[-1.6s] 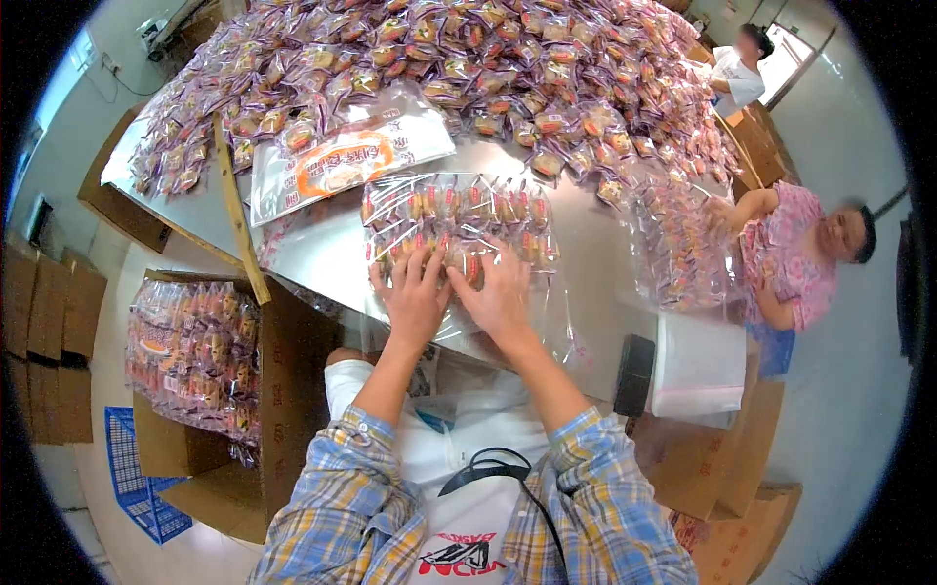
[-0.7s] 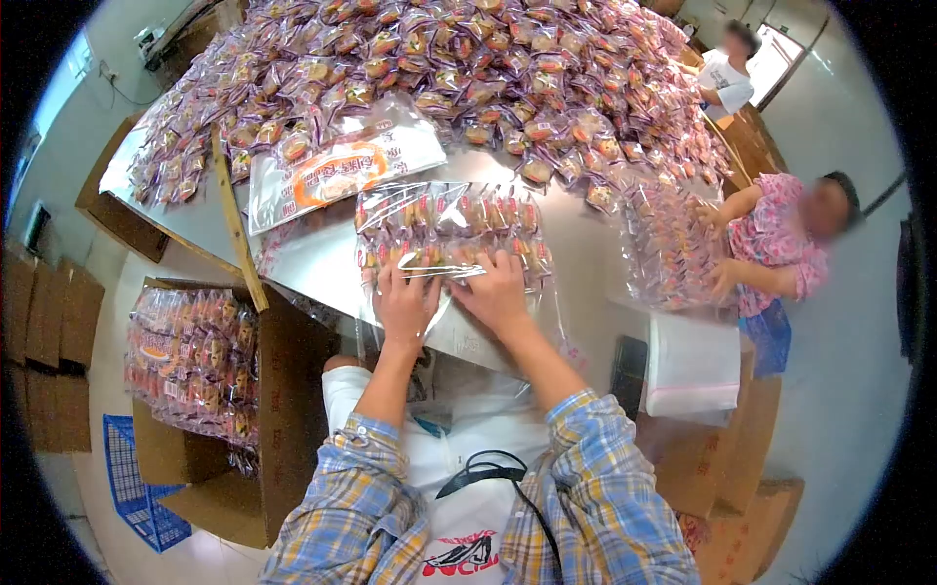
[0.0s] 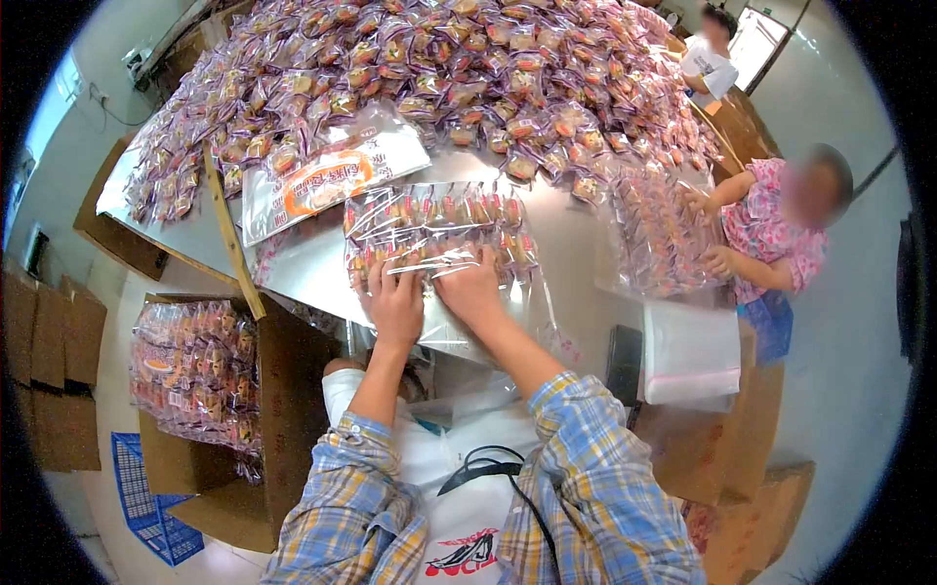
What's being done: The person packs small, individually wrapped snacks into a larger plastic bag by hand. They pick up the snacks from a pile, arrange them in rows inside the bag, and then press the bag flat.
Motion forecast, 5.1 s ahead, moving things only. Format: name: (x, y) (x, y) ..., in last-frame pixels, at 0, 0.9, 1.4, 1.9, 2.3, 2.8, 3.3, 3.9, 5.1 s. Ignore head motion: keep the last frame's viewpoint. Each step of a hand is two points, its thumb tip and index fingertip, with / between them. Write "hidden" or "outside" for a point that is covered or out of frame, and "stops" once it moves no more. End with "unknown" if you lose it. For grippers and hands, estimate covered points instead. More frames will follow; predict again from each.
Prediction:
single purple-edged wrapped snack: (520, 167) (520, 167) (520, 167) (520, 167) (520, 167) (518, 167) (527, 178) (533, 278) (485, 312)
left hand: (419, 275)/(412, 256) (444, 281)/(441, 244) (434, 276)/(433, 246) (447, 274)/(434, 243) (442, 272)/(445, 242) (438, 269)/(445, 243) (443, 277)/(446, 253) (445, 271)/(447, 242) (449, 272)/(444, 248)
right hand: (441, 268)/(437, 250) (458, 271)/(458, 245) (473, 270)/(466, 241) (472, 275)/(466, 237) (467, 367)/(452, 349) (523, 185)/(526, 155) (526, 191)/(524, 161) (527, 295)/(562, 257) (483, 316)/(498, 287)

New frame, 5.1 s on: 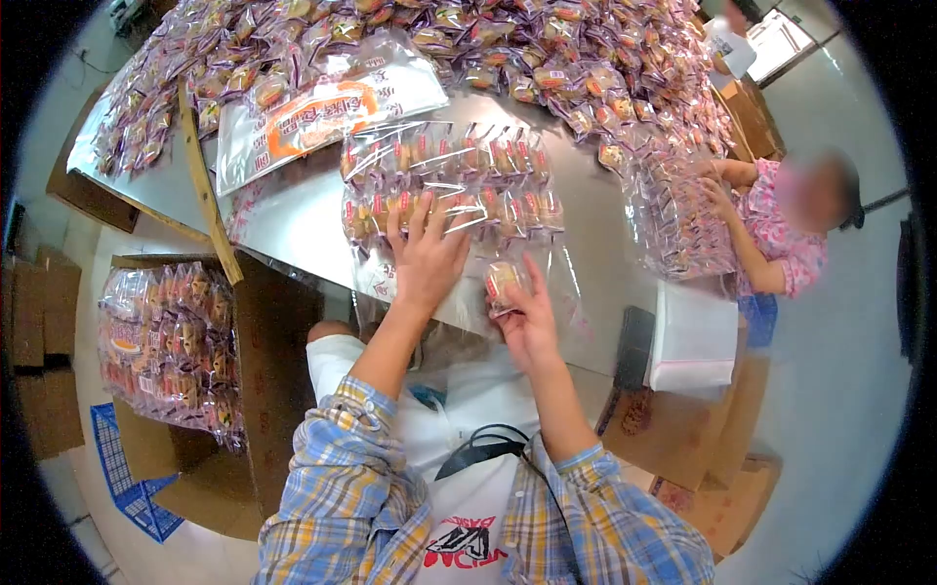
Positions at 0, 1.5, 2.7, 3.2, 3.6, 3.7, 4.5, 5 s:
single purple-edged wrapped snack: (505, 285) (474, 221) hidden hidden hidden hidden hidden hidden
left hand: (464, 234)/(463, 206) (446, 235)/(450, 208) (438, 242)/(450, 215) (472, 241)/(470, 194) (472, 234)/(468, 201) (472, 234)/(466, 201) (482, 235)/(494, 192) (490, 227)/(503, 192)
right hand: (503, 290)/(518, 255) (481, 242)/(479, 205) (475, 235)/(476, 202) (486, 238)/(471, 186) (497, 228)/(499, 185) (496, 229)/(498, 187) (511, 235)/(514, 182) (514, 222)/(516, 195)

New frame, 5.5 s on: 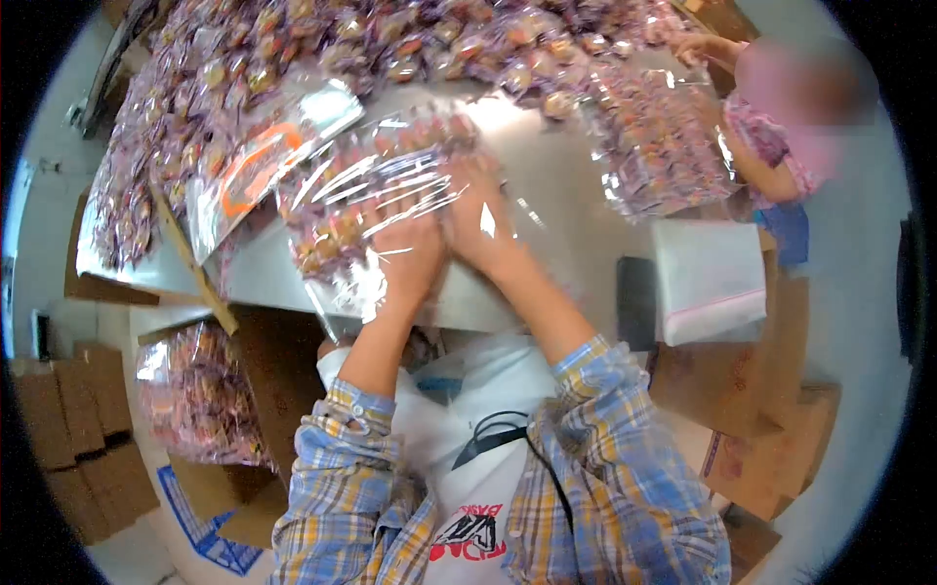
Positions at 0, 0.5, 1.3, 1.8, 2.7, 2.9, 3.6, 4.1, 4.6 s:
clear plastic bag with rows of snacks: (395, 205) (407, 211) (430, 222) (423, 231) (418, 232) (419, 234) (426, 228) (431, 232) (435, 230)
left hand: (431, 215)/(424, 178) (449, 218)/(454, 179) (528, 240)/(525, 210) (439, 353)/(446, 345) (436, 388)/(432, 365) (411, 315)/(376, 282) (392, 278)/(370, 257) (427, 285)/(412, 242) (433, 267)/(431, 233)
right hand: (449, 199)/(446, 160) (536, 233)/(543, 219) (565, 304)/(570, 299) (468, 385)/(463, 354) (426, 262)/(426, 223) (428, 264)/(429, 223) (432, 257)/(427, 227) (427, 259)/(431, 223) (445, 261)/(445, 225)

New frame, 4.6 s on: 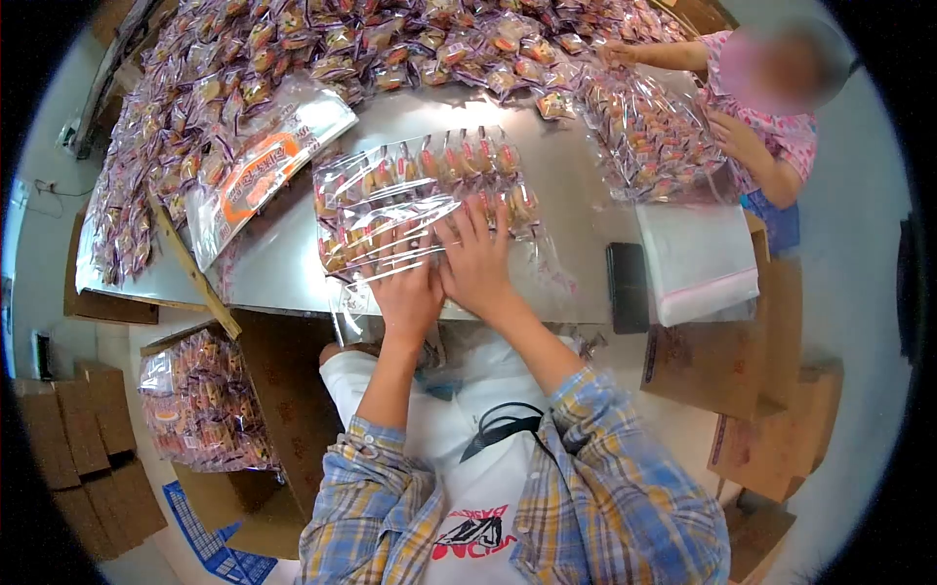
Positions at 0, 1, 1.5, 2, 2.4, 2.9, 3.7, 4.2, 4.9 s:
clear plastic bag with rows of snacks: (430, 222) (420, 225) (411, 220) (400, 211) (398, 209) (401, 207) (403, 211) (409, 215) (388, 225)
handful of wrapped snacks: hidden hidden hidden (386, 45) (386, 45) (392, 37) (398, 62) (389, 91) (460, 350)
left hand: (430, 261)/(427, 228) (428, 264)/(425, 220) (432, 266)/(425, 222) (432, 263)/(423, 223) (434, 265)/(427, 224) (434, 265)/(429, 225) (432, 261)/(424, 219) (440, 240)/(430, 201) (430, 294)/(411, 257)
right hand: (441, 254)/(440, 219) (481, 320)/(478, 288) (526, 115)/(526, 102) (483, 93)/(527, 50) (440, 83)/(485, 33) (446, 80)/(454, 40) (467, 89)/(464, 59) (520, 74)/(526, 32) (532, 330)/(516, 303)

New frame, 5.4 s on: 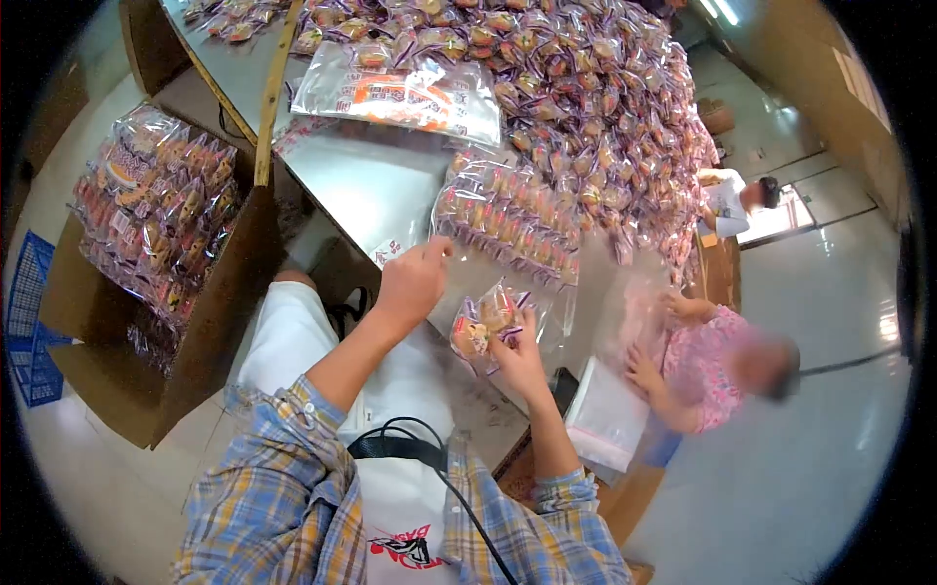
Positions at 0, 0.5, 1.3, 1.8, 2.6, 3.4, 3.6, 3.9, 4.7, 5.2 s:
clear plastic bag with rows of snacks: (502, 241) (491, 231) (497, 223) (512, 234) (508, 242) stops
handful of wrapped snacks: (490, 322) (455, 282) (474, 256) (505, 303) (525, 283) (515, 289) (518, 292) (517, 292) (514, 291) (528, 288)
left hand: (442, 264)/(446, 254) (457, 293)/(456, 289) (467, 280)/(482, 251) (492, 281)/(506, 264) (453, 319)/(443, 276) (423, 329)/(421, 297) (423, 334)/(421, 306) (421, 335)/(420, 310) (439, 310)/(445, 285) (435, 312)/(430, 306)
right hand: (489, 340)/(500, 303) (474, 338)/(495, 298) (475, 323)/(494, 281) (475, 339)/(491, 297) (503, 322)/(559, 283) (444, 313)/(478, 285) (450, 326)/(476, 293) (463, 338)/(487, 308) (456, 343)/(464, 319) (453, 295)/(470, 282)

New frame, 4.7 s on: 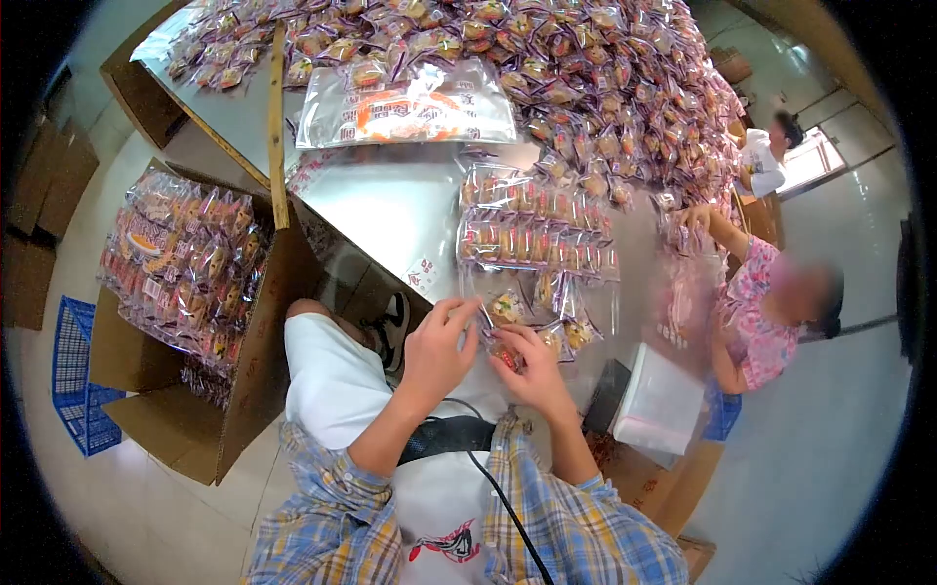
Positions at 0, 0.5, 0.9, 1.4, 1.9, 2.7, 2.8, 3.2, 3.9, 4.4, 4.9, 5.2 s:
left hand: (474, 328)/(476, 304) (471, 330)/(465, 325) (481, 339)/(483, 299) (476, 328)/(467, 301) (492, 364)/(488, 349) (504, 361)/(466, 324) (507, 349)/(469, 319) (506, 351)/(466, 311) (474, 330)/(486, 331) (473, 331)/(480, 335) (508, 356)/(510, 336) (511, 351)/(525, 325)
right hand: (495, 356)/(501, 331) (488, 308)/(505, 291) (483, 340)/(486, 286) (523, 324)/(531, 289) (520, 321)/(531, 290) (504, 326)/(522, 294) (503, 330)/(519, 295) (497, 330)/(510, 289) (520, 324)/(543, 292) (516, 330)/(530, 292) (516, 327)/(524, 299) (524, 316)/(529, 300)

